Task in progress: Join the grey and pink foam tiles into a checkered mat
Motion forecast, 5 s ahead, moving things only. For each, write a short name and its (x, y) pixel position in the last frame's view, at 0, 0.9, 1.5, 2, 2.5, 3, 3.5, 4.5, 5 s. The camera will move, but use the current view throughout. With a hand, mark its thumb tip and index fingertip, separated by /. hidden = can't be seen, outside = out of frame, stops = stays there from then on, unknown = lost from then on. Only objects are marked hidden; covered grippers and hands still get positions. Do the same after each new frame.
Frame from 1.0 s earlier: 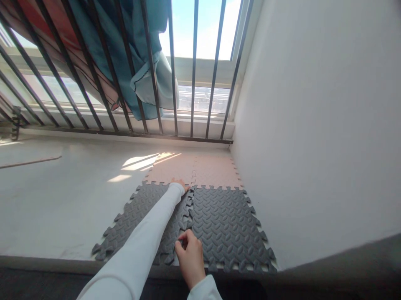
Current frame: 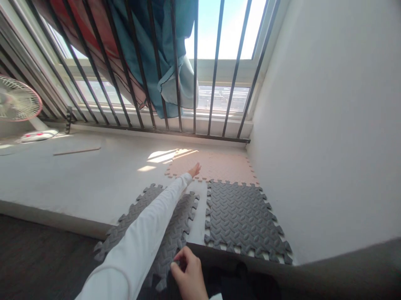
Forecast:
grey foam tile: (149, 227) (126, 235) (111, 218) (126, 203) (126, 203) (126, 203) (126, 203) hidden hidden
pink foam tile: (190, 163) (190, 163) (190, 163) (190, 163) (190, 166) (189, 153) (137, 159) (122, 211) (121, 209)
left hand: (199, 166)/(201, 166) (129, 255)/(149, 235) (125, 246)/(138, 226) (180, 185)/(180, 181) (184, 178)/(186, 176) (180, 154)/(182, 153) (121, 160)/(120, 162) (93, 245)/(89, 249) (138, 244)/(148, 231)
right hand: (174, 267)/(173, 266) (173, 269)/(180, 246) (207, 229)/(203, 216) (216, 198)/(219, 184) (216, 200)/(217, 180) (216, 200)/(216, 181) (216, 200)/(217, 181) (235, 238)/(236, 224) (233, 242)/(235, 225)

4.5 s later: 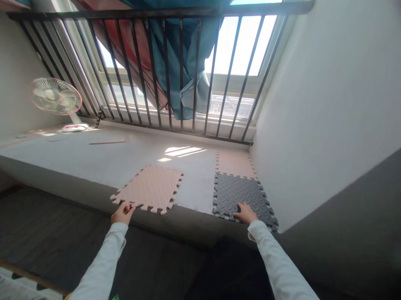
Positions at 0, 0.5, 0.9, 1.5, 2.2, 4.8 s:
left hand: (133, 207)/(130, 209) (162, 212)/(169, 204) (166, 208)/(171, 205) (168, 209)/(172, 205) (215, 174)/(216, 173) unknown
right hand: (236, 214)/(237, 205) (235, 217)/(237, 206) (234, 217)/(236, 206) (235, 216)/(236, 207) (232, 210)/(236, 195) (239, 214)/(244, 203)

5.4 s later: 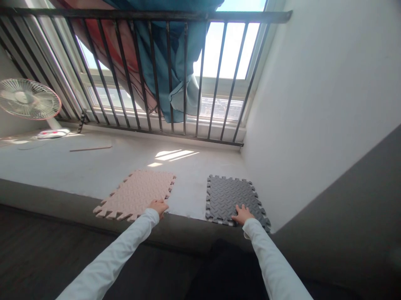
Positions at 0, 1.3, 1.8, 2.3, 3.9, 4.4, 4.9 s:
grey foam tile: (234, 199) (234, 199) (234, 199) (234, 199) hidden (138, 193) (138, 193)
left hand: (161, 218)/(167, 211) (157, 219)/(162, 212) (157, 216)/(163, 211) (180, 215)/(183, 211) unknown

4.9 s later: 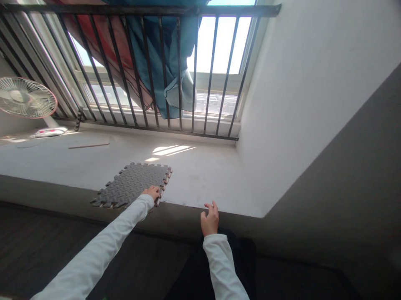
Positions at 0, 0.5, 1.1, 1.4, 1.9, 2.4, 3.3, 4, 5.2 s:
grey foam tile: (135, 184) (136, 184) (171, 179) (212, 187) (212, 189) (213, 190) (226, 191) stops
left hand: (154, 205)/(160, 200) (153, 208)/(150, 204) (197, 191)/(196, 189) (208, 209)/(209, 200) (190, 212)/(192, 209) (187, 212)/(194, 211) (197, 205)/(202, 208) (196, 205)/(200, 209) (155, 206)/(161, 200)
right hand: (205, 214)/(204, 205) (202, 214)/(202, 203) (210, 209)/(213, 203) (225, 209)/(230, 205) (213, 213)/(216, 204) (212, 214)/(213, 204) (211, 213)/(213, 204) (210, 213)/(212, 203) (203, 216)/(203, 209)

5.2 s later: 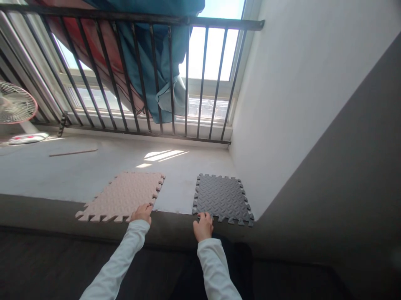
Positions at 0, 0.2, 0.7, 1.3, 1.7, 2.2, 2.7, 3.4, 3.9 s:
pink foam tile: (125, 196) (125, 196) (160, 193) (185, 195) (173, 195) (169, 191) stops
left hand: (146, 215)/(153, 208) (146, 213)/(152, 208) (180, 203)/(184, 198) (212, 205)/(214, 201) (200, 208)/(203, 207) (193, 205)/(196, 207) (194, 211)/(196, 209) stops
right hand: (198, 223)/(197, 215) (198, 223)/(197, 216) (200, 219)/(198, 211) (210, 212)/(212, 207) (210, 218)/(212, 209) (208, 218)/(208, 209) stops

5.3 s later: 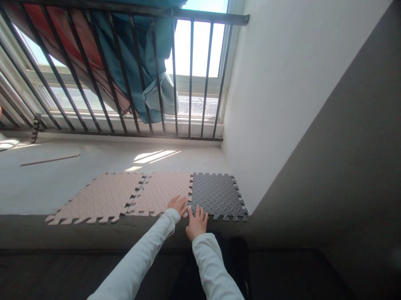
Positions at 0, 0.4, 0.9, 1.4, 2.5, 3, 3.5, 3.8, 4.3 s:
left hand: (187, 209)/(188, 200) (190, 207)/(190, 200) (191, 199)/(189, 191) (191, 199)/(190, 192) (192, 193)/(193, 187) (193, 185)/(192, 181) (195, 185)/(194, 181) (195, 180)/(193, 176) (194, 180)/(192, 176)
right hand: (188, 227)/(190, 208) (187, 225)/(190, 208) (187, 226)/(190, 208) (186, 223)/(190, 207) (185, 221)/(189, 209) (186, 222)/(189, 209) (186, 219)/(189, 209) stops

